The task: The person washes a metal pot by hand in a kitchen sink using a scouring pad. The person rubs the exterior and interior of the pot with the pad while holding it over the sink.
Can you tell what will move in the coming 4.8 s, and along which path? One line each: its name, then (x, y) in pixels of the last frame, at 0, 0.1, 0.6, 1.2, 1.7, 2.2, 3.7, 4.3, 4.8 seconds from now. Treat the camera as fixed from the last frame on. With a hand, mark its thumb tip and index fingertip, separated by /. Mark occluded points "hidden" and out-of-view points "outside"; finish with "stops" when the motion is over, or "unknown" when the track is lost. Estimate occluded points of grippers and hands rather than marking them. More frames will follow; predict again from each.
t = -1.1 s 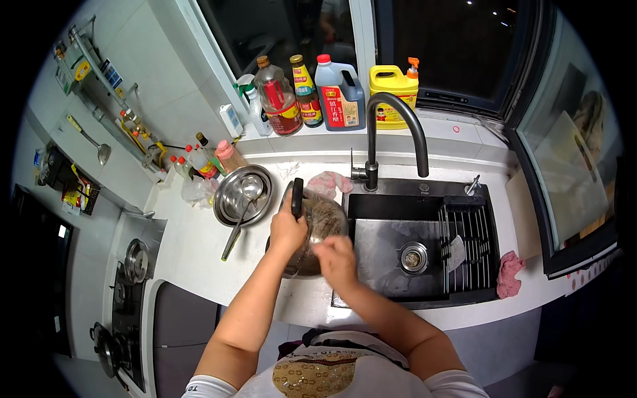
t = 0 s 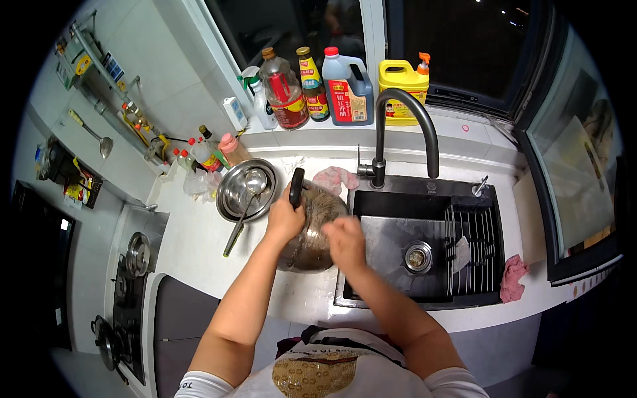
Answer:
steel pot with black handles: (311, 227) (311, 226) (312, 227) (309, 227) (310, 229) (309, 227) (311, 244) (303, 236) (309, 223)
left hand: (301, 200)/(294, 179) (302, 199)/(295, 179) (303, 199)/(297, 180) (303, 201)/(297, 180) (301, 203)/(296, 186) (300, 203)/(293, 185) (293, 232)/(285, 244) (290, 211)/(289, 210) (302, 198)/(300, 193)
right hand: (329, 230)/(326, 229) (336, 213)/(334, 211) (333, 238)/(333, 235) (325, 231)/(325, 229) (332, 234)/(331, 232) (335, 222)/(335, 218) (348, 242)/(340, 228) (328, 256)/(315, 243) (332, 238)/(319, 220)

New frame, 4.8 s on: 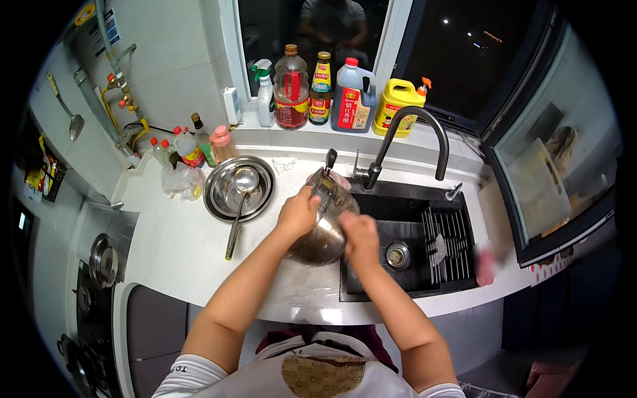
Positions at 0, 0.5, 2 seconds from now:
steel pot with black handles: (322, 221) (314, 211) (330, 226)
left hand: (317, 196)/(311, 192) (300, 179)/(294, 185) (313, 208)/(305, 216)
right hand: (348, 234)/(340, 217) (325, 238)/(316, 229) (355, 224)/(350, 217)

